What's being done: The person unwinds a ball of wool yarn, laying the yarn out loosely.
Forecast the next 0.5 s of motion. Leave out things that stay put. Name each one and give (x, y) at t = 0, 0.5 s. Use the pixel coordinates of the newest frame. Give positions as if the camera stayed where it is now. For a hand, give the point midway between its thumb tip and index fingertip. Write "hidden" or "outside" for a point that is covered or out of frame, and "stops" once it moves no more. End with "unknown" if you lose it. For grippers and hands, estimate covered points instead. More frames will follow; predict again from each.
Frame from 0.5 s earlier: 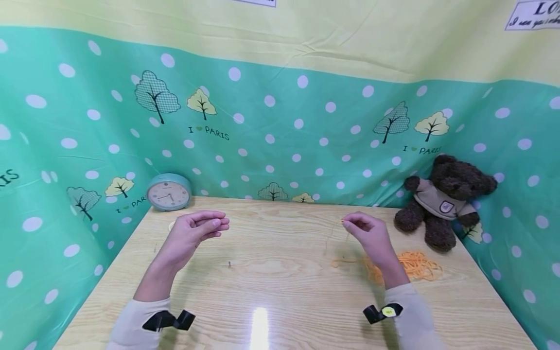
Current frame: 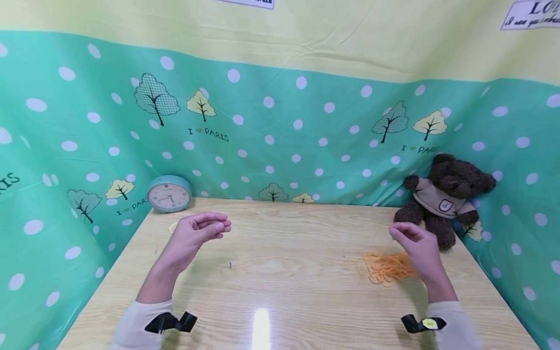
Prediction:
right hand: (391, 229) (429, 251)

